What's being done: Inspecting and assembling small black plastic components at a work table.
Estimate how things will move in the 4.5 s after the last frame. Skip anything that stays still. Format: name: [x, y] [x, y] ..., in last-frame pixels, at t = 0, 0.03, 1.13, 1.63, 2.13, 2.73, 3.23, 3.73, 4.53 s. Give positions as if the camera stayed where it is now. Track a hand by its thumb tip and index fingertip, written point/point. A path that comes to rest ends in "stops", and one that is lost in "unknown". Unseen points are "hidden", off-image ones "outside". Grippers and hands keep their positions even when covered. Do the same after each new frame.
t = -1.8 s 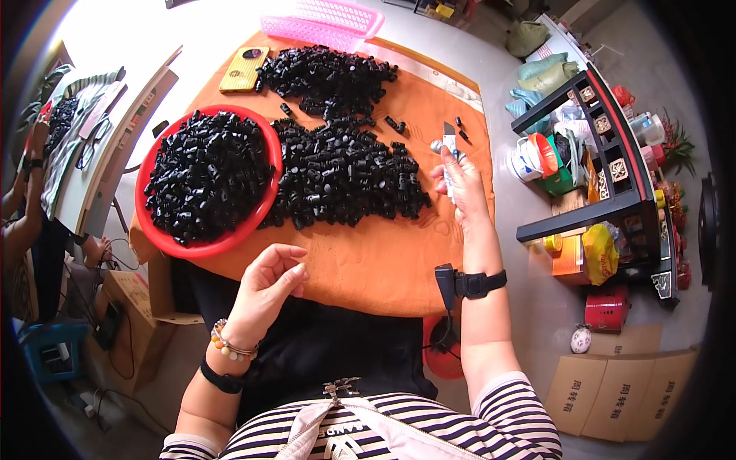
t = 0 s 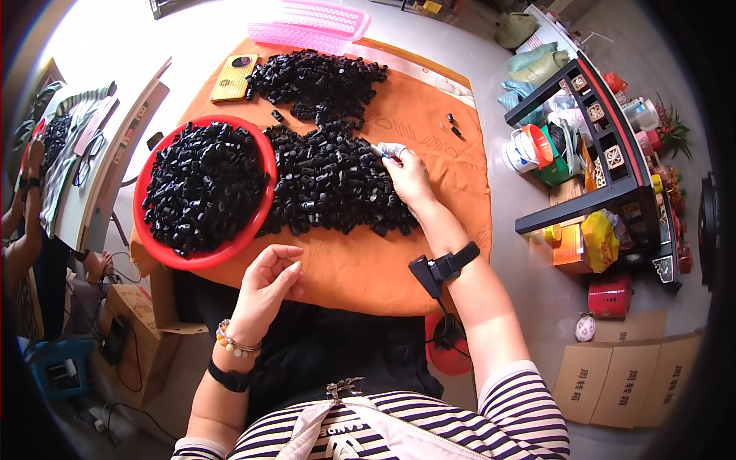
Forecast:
small knife with taped handle: [383, 154] [382, 155] [417, 158] [439, 205] [435, 215] [363, 264] [324, 283] [334, 270] [323, 272]
small black plastic part: hidden hidden [418, 219] [418, 219] [425, 221] [322, 288] [280, 275] [288, 278] [281, 282]
left hand: [297, 265]/[300, 255] [297, 266]/[301, 255] [323, 289]/[328, 276] [348, 310]/[355, 286] [331, 293]/[336, 279] [330, 287]/[330, 257] [279, 271]/[304, 249] [297, 288]/[307, 266] [287, 278]/[302, 262]
right hand: [383, 159]/[381, 147] [383, 160]/[381, 149] [422, 169]/[423, 152] [429, 213]/[437, 202] [426, 223]/[432, 217] [340, 275]/[338, 267] [330, 287]/[325, 259] [336, 282]/[326, 253] [331, 280]/[326, 244]

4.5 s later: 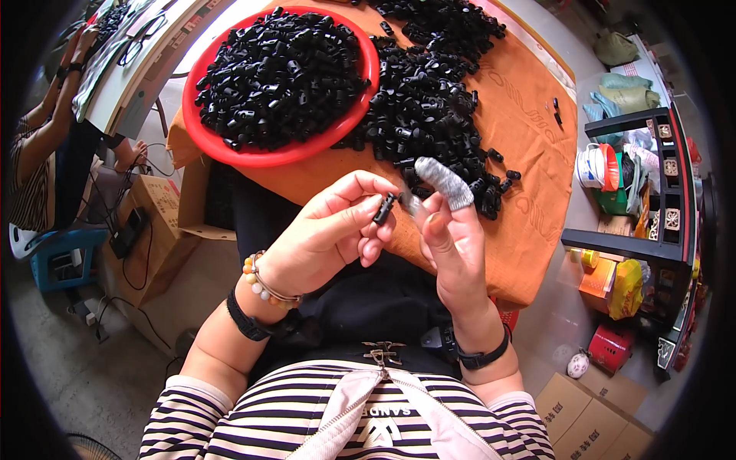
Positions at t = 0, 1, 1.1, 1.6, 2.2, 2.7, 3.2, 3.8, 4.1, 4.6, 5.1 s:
small knife with taped handle: [417, 210] [396, 225] [397, 224] [398, 229] [395, 235] [397, 232] [393, 232] [416, 215] [404, 195] [427, 203] [384, 221]
small black plastic part: [384, 208] [380, 201] [381, 200] [383, 202] [379, 210] [380, 212] [380, 208] [376, 204] [392, 221] [324, 163] [369, 192]
left hand: [372, 204]/[394, 191] [362, 195]/[385, 182] [363, 195]/[385, 182] [365, 202]/[382, 185] [361, 206]/[379, 194] [360, 206]/[378, 192] [360, 204]/[379, 190] [358, 197]/[380, 187] [375, 214]/[389, 199] [309, 166]/[330, 143] [349, 187]/[370, 175]
right hand: [431, 224]/[425, 179] [389, 240]/[396, 210] [390, 239]/[397, 210] [391, 247]/[397, 208] [388, 252]/[393, 212] [391, 248]/[393, 213] [386, 254]/[395, 210] [406, 235]/[407, 194] [392, 213]/[404, 165] [422, 219]/[424, 182] [383, 239]/[387, 196]

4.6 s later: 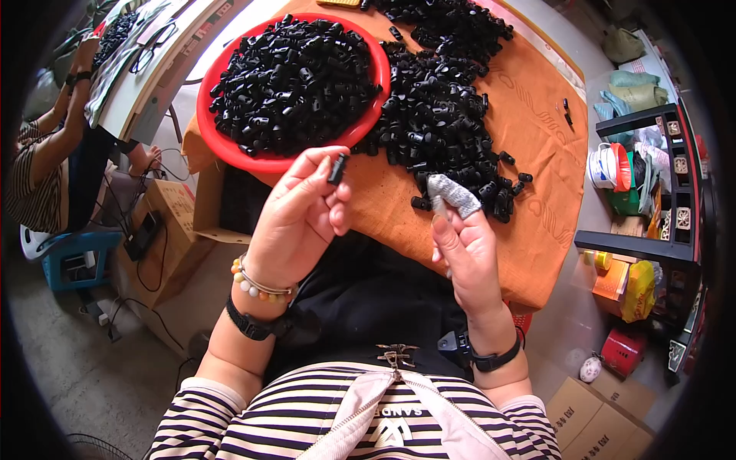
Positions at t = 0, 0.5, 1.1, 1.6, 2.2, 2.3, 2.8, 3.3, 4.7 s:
small knife with taped handle: [439, 207] [397, 224] [400, 226] [401, 226] [412, 190] [423, 183] [415, 189] [421, 206] [418, 210]
small black plastic part: [338, 169] [380, 195] [386, 198] [385, 203] [392, 224] [389, 214] [389, 215] hidden hidden
left hand: [324, 171]/[344, 149] [363, 191]/[383, 180] [369, 197]/[386, 183] [366, 203]/[384, 188] [377, 210]/[397, 200] [372, 206]/[393, 197] [375, 206]/[389, 193] [292, 156]/[295, 129] [324, 176]/[333, 158]
right hand: [434, 222]/[436, 185] [396, 242]/[400, 200] [397, 243]/[399, 204] [401, 244]/[398, 210] [405, 207]/[411, 162] [418, 200]/[420, 160] [404, 209]/[409, 164] [413, 222]/[415, 186] [432, 220]/[427, 180]

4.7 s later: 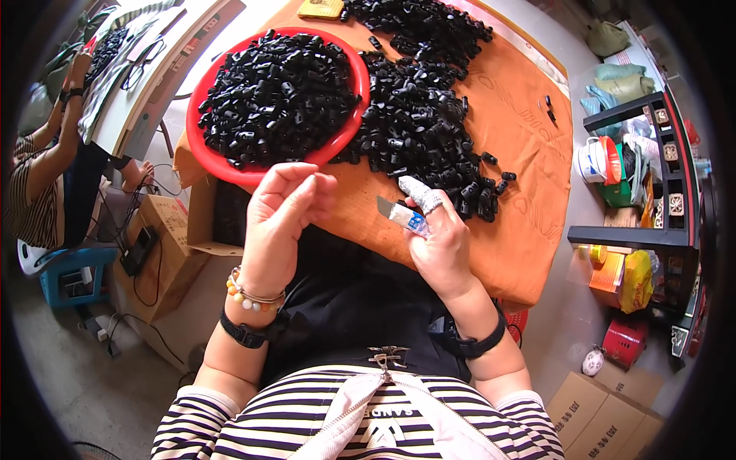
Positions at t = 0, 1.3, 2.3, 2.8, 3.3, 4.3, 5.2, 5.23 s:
small knife with taped handle: [403, 215] [426, 249] [411, 233] [411, 229] [404, 240] [394, 240] [399, 220] [397, 223]
small black plastic part: hidden hidden [361, 216] [375, 211] [384, 214] [375, 215] [374, 208] [373, 207]
left hand: [308, 186]/[317, 169] [385, 257]/[398, 241] [343, 208]/[369, 203] [355, 211]/[379, 192] [356, 211]/[389, 195] [351, 213]/[373, 202] [354, 197]/[374, 186] [355, 196]/[374, 186]
right hand: [417, 224]/[409, 186] [402, 256]/[401, 221] [410, 251]/[402, 206] [412, 248]/[410, 199] [402, 256]/[407, 201] [394, 258]/[396, 207] [397, 239]/[395, 197] [396, 238]/[395, 195]

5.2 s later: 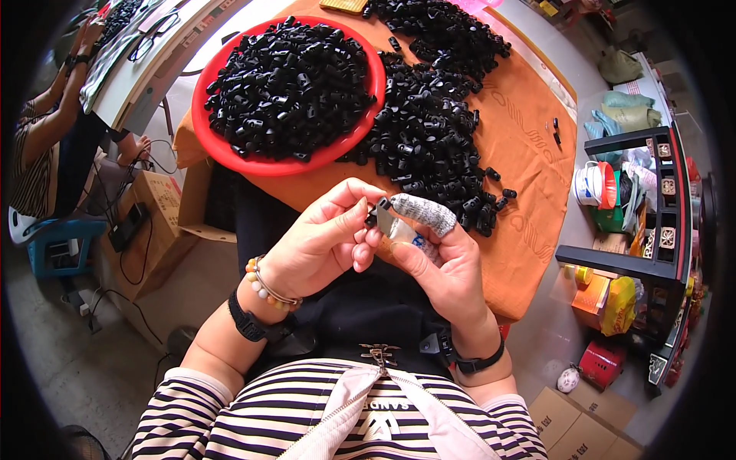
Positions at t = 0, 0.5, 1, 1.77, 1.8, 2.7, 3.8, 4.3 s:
small knife with taped handle: [400, 230] [393, 233] [414, 203] [392, 229] [391, 229] [386, 231] [402, 221] [400, 200]
right hand: [398, 245]/[401, 201] [392, 250]/[396, 204] [416, 224]/[418, 181] [393, 244]/[394, 203] [392, 245]/[393, 204] [388, 245]/[388, 207] [402, 238]/[399, 201] [390, 219]/[399, 171]

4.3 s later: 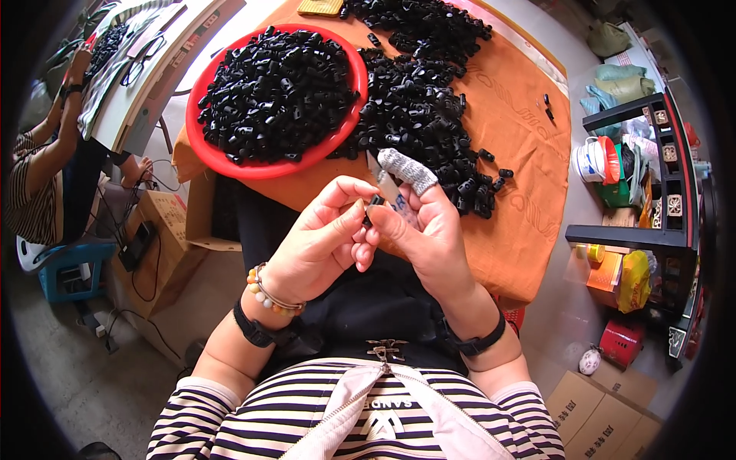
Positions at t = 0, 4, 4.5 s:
small knife with taped handle: [389, 187] [511, 168] [510, 164]
left hand: [354, 203]/[372, 191] [376, 252]/[360, 244] [398, 231]/[392, 251]
right hand: [380, 207]/[386, 160] [500, 174]/[544, 148] [505, 172]/[539, 143]

